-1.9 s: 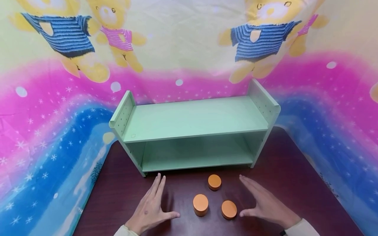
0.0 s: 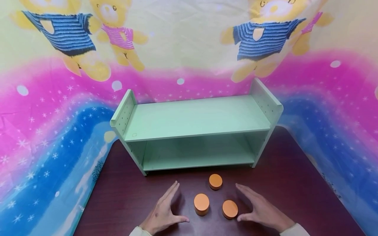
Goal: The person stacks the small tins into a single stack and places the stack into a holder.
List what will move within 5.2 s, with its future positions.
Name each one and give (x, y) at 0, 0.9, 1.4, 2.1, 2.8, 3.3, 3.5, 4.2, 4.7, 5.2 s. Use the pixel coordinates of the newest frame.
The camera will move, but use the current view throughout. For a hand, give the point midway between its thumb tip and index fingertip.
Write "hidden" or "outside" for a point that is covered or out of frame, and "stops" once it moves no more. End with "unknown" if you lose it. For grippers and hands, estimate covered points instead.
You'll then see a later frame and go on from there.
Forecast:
orange round tin: (230, 209) (230, 209) (230, 209) (230, 209) (230, 209) (229, 209) (229, 209) (228, 206) (225, 203) (222, 200)
left hand: (186, 202) (192, 203) (197, 204) (202, 205) stops
right hand: (238, 202) (237, 204) (236, 206) (234, 210) (232, 210) (231, 210) (231, 209) (229, 206) (226, 203) (223, 199)

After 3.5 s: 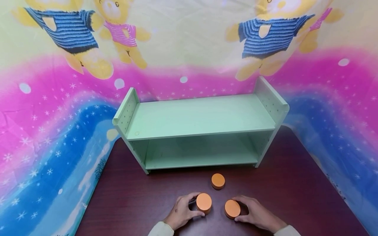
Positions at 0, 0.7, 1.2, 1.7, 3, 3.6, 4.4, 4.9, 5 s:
orange round tin: (232, 209) (230, 206) (228, 203) (225, 200) (210, 197) (206, 198) stops
right hand: (234, 209) (231, 206) (229, 203) (226, 200) (212, 196) (208, 197) stops

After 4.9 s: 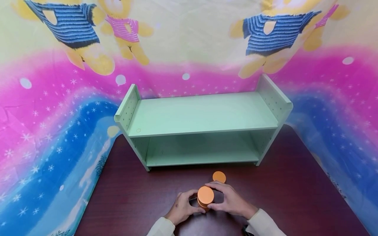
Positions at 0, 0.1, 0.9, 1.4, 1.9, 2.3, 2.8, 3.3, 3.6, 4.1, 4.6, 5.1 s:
right hand: (207, 196) (207, 196) (214, 196) (220, 192) (225, 185) (228, 180) (227, 178) (225, 177) (224, 177) (223, 177) stops

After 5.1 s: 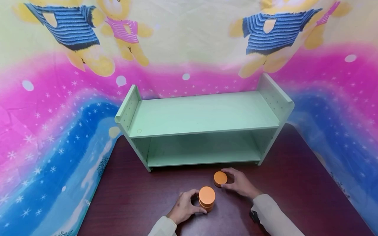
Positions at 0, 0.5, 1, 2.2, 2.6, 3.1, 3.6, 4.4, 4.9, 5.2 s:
orange round tin: (220, 179) (220, 179) (220, 179) (219, 178) (219, 178) (217, 178) (216, 179) (212, 184) (210, 188) (209, 190)
right hand: (223, 179) (222, 179) (222, 179) (221, 178) (221, 177) (219, 177) (217, 178) (214, 184) (212, 188) (211, 189)

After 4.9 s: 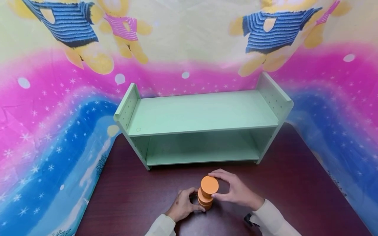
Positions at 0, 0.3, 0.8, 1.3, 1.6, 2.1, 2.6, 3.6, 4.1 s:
right hand: (212, 187) (210, 188) (209, 189) (209, 190) (208, 190) (208, 189) (211, 191) (207, 200) (206, 201)

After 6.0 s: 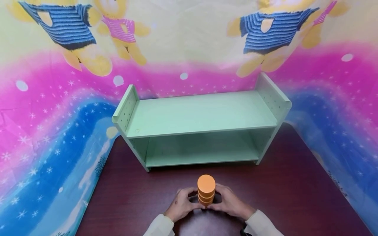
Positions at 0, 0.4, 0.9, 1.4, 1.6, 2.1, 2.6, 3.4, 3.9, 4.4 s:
orange round tin: (206, 203) (206, 200) (206, 197) (205, 195) (206, 193) (206, 189) (205, 185) (204, 174) (202, 167) (201, 160)
orange round tin: (206, 197) (206, 195) (206, 191) (206, 188) (206, 187) (206, 183) (205, 177) (204, 166) (202, 158) (200, 149)
orange round tin: (206, 186) (207, 183) (207, 178) (207, 174) (207, 172) (207, 168) (205, 162) (204, 150) (202, 142) (200, 132)
left hand: (206, 199) (206, 197) (205, 194) (206, 192) (206, 190) (205, 187) (205, 182) (204, 173) (202, 166) (200, 159)
right hand: (206, 198) (206, 196) (207, 192) (207, 190) (207, 188) (207, 185) (206, 181) (205, 170) (203, 164) (203, 157)

